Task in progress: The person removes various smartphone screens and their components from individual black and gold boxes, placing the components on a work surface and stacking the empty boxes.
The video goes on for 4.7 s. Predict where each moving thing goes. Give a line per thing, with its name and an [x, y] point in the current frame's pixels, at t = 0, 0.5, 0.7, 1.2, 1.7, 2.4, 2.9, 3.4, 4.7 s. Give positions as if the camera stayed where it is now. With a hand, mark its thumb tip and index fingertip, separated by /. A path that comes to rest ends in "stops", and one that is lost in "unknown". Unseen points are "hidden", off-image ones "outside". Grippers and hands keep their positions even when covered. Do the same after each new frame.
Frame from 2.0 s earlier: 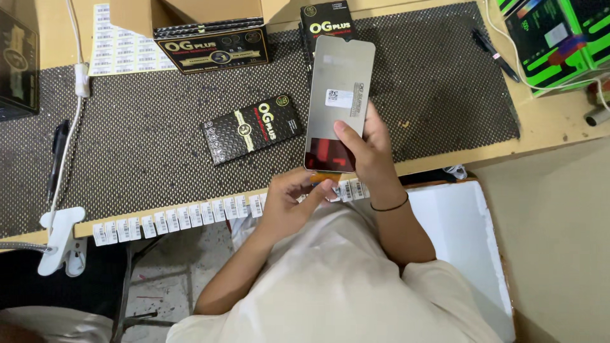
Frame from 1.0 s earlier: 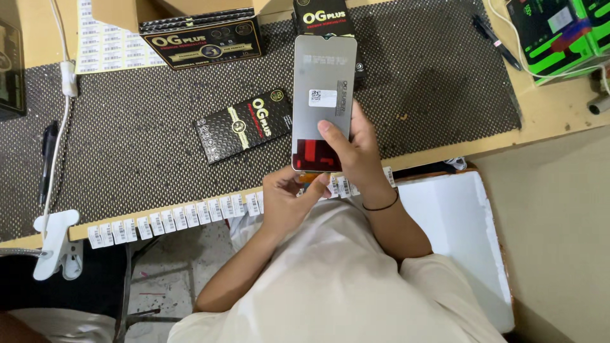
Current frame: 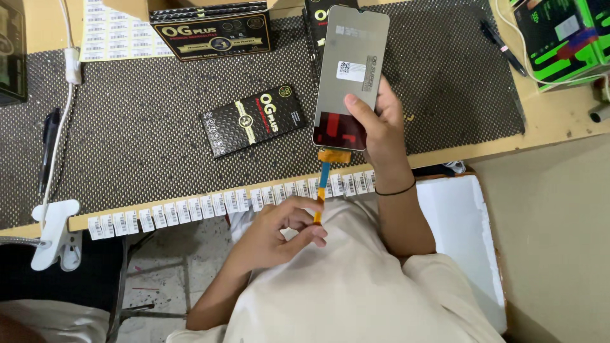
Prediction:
smartphone screen with orange flex cable: [350, 78] [350, 75] [350, 72] [348, 75] [302, 128] [288, 143] [283, 119] [317, 122] [297, 137]
left hand: [319, 231]/[324, 208] [327, 238]/[331, 228] [326, 236]/[330, 227] [325, 243]/[326, 230] [310, 176]/[323, 176] [293, 164]/[294, 159] [247, 150]/[246, 141] [308, 172]/[297, 143] [291, 201]/[258, 161]
right hand: [348, 94]/[352, 75] [348, 92]/[351, 65] [348, 91]/[352, 64] [345, 93]/[350, 64] [305, 125]/[297, 123] [306, 128]/[300, 153] [351, 111]/[349, 100] [319, 160]/[326, 166] [397, 155]/[396, 151]

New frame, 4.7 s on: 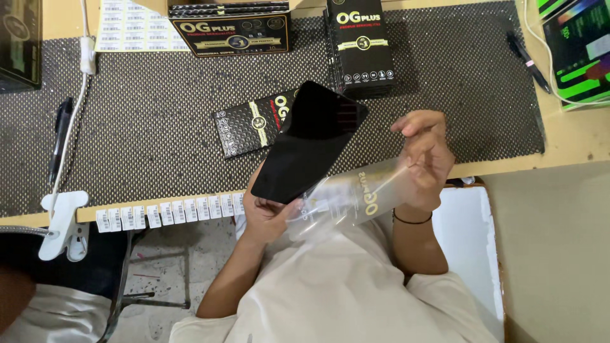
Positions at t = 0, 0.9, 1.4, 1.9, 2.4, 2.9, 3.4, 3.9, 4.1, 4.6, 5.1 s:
smartphone screen with orange flex cable: [310, 142] [317, 130] [349, 168] [350, 154] [345, 153] [325, 159] [321, 160] [310, 170] [307, 172] [302, 176] [300, 178]
left hand: [299, 205]/[268, 164] [299, 181]/[282, 136] [310, 158]/[327, 148] [304, 139]/[328, 130] [295, 139]/[296, 161] [271, 138]/[273, 163] [266, 141]/[267, 164] [254, 141]/[277, 142] [248, 145]/[273, 145] [240, 146]/[269, 147] [238, 147]/[260, 155]
right hand: [414, 171]/[411, 166] [403, 131]/[407, 134] [401, 105]/[396, 113] [418, 87]/[414, 98] [416, 90]/[413, 100] [401, 101]/[394, 108] [395, 104]/[393, 113] [386, 125]/[387, 132] [382, 132]/[385, 140] [378, 136]/[379, 143] [375, 143]/[378, 149]

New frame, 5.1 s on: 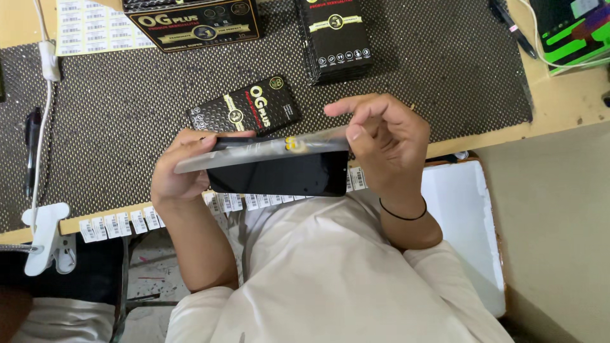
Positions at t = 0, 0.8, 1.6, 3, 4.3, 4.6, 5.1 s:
smartphone screen with orange flex cable: [276, 169] [318, 129] [315, 106] [316, 129] [296, 124] [322, 137] [351, 117]
left hand: [211, 141]/[235, 148] [266, 152]/[280, 136] [278, 149]/[288, 119] [317, 188]/[309, 123] [308, 169]/[289, 126] [327, 177]/[318, 133] [285, 144]/[246, 88]
right hand: [349, 124]/[354, 130] [392, 118]/[396, 128] [316, 127]/[310, 126] [385, 190]/[394, 160] [317, 104]/[346, 73] [312, 141]/[334, 116] [364, 107]/[405, 53]

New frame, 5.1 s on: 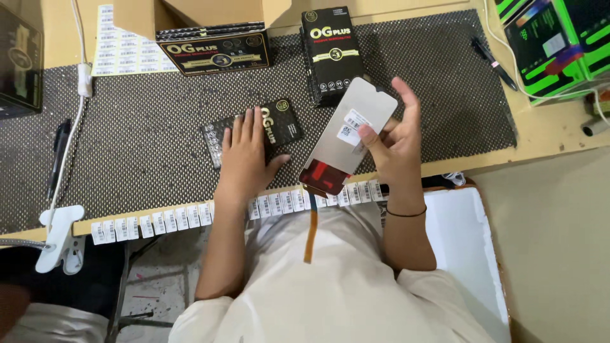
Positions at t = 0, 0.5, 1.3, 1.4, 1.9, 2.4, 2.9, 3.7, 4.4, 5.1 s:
smartphone screen with orange flex cable: [349, 136] [373, 107] hidden hidden hidden hidden hidden hidden hidden hidden
black and gold OG Plus package: [254, 133] [280, 148] [291, 138] [289, 141] [216, 14] [203, 23] hidden hidden hidden hidden
black and gold OG Plus package: [334, 51] [334, 51] [334, 51] [334, 51] [334, 51] [363, 45] [295, 104] [271, 133] [257, 134] [257, 134]
smartphone screen with orange flex cable: hidden hidden hidden hidden hidden hidden hidden [395, 93] [305, 85] [306, 64]
left hand: [289, 161]/[257, 111] [302, 172]/[279, 126] [301, 157]/[278, 108] [272, 137]/[275, 114] [199, 18]/outside [270, 61]/[264, 35] [328, 130]/[265, 65] [296, 158]/[286, 101] [292, 131]/[300, 116] [311, 140]/[311, 136]
right hand: [360, 127]/[395, 84] [398, 110]/[443, 96] [320, 145]/[325, 125] [323, 144]/[327, 124] [368, 84]/[381, 59] [382, 74]/[384, 72] [302, 183]/[312, 146] [459, 78]/[435, 89] [327, 56]/[329, 60] [305, 86]/[303, 39]

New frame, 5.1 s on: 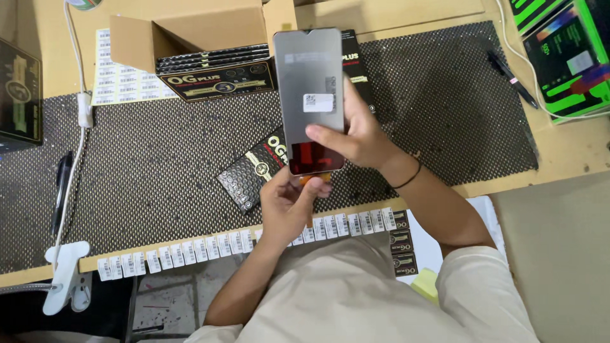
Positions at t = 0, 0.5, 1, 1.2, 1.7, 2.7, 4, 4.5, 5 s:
smartphone screen with orange flex cable: [311, 102] [318, 100] [314, 105] [317, 102] [331, 93] [338, 92] [284, 163] [285, 149] [319, 160]
left hand: [317, 179]/[318, 172] [302, 180]/[313, 188] [326, 181]/[317, 173] [312, 179]/[331, 182] [320, 210]/[307, 173] [335, 246]/[339, 233] [289, 184]/[290, 180] [242, 182]/[238, 173] [316, 206]/[307, 195]
right hand: [310, 130]/[307, 77] [314, 126]/[318, 72] [309, 133]/[315, 81] [313, 130]/[319, 79] [327, 117]/[332, 70] [334, 100]/[340, 75] [288, 148]/[282, 162] [353, 135]/[347, 115] [329, 157]/[335, 164]

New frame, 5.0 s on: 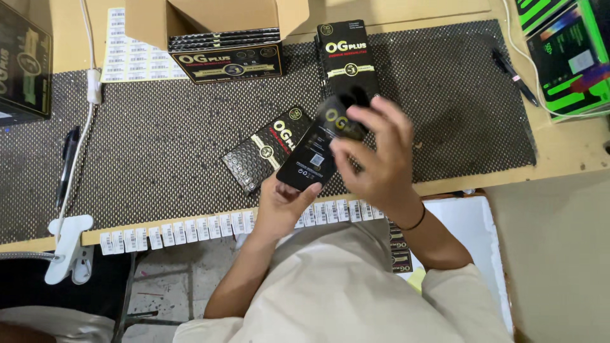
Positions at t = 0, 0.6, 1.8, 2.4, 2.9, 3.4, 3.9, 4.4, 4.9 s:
smartphone screen with orange flex cable: [323, 141] [301, 122] [289, 143] [288, 141] [291, 136] [355, 193] [338, 155] [331, 167] [326, 173]
left hand: [318, 189]/[310, 177] [298, 191]/[278, 165] [285, 208]/[258, 176] [288, 201]/[257, 164] [290, 192]/[255, 151] [308, 185]/[318, 176] [295, 144]/[317, 133] [277, 153]/[300, 139] [273, 158]/[296, 147]
right hand: [334, 137]/[339, 143] [412, 161]/[408, 157] [392, 183]/[390, 177] [388, 172]/[386, 168] [385, 153]/[385, 153] [407, 132]/[410, 140] [403, 92]/[403, 98] [404, 114]/[406, 123] [396, 124]/[401, 131]

